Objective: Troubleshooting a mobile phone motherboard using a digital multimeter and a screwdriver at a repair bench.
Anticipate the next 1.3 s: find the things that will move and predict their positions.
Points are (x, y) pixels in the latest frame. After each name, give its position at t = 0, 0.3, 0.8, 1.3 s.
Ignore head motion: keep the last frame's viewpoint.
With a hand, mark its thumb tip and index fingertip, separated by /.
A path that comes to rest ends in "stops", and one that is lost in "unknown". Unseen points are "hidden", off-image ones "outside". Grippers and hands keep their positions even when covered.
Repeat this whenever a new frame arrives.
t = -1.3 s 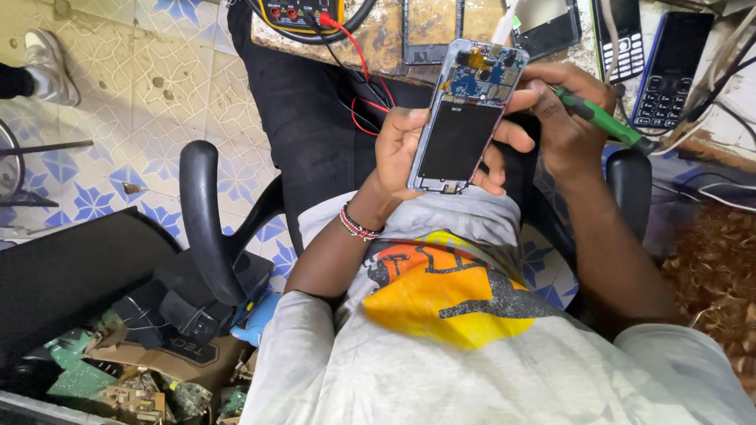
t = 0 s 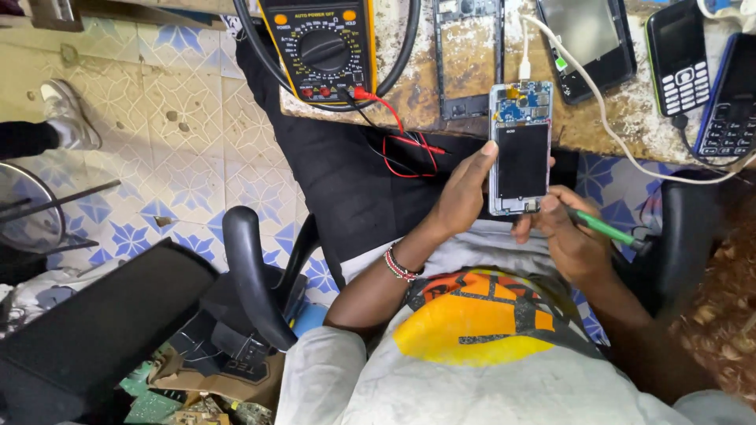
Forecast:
opened smartphone with exposed blue motherboard: (521, 148) (512, 148) (516, 102) (515, 96)
green screwdriver: (602, 227) (592, 228) (587, 185) (630, 167)
left hand: (491, 142)/(519, 135) (467, 141)/(470, 103) (463, 157)/(470, 118) (415, 135)/(407, 146)
right hand: (546, 195)/(524, 205) (542, 196)/(521, 206) (534, 160)/(515, 162) (588, 170)/(621, 203)

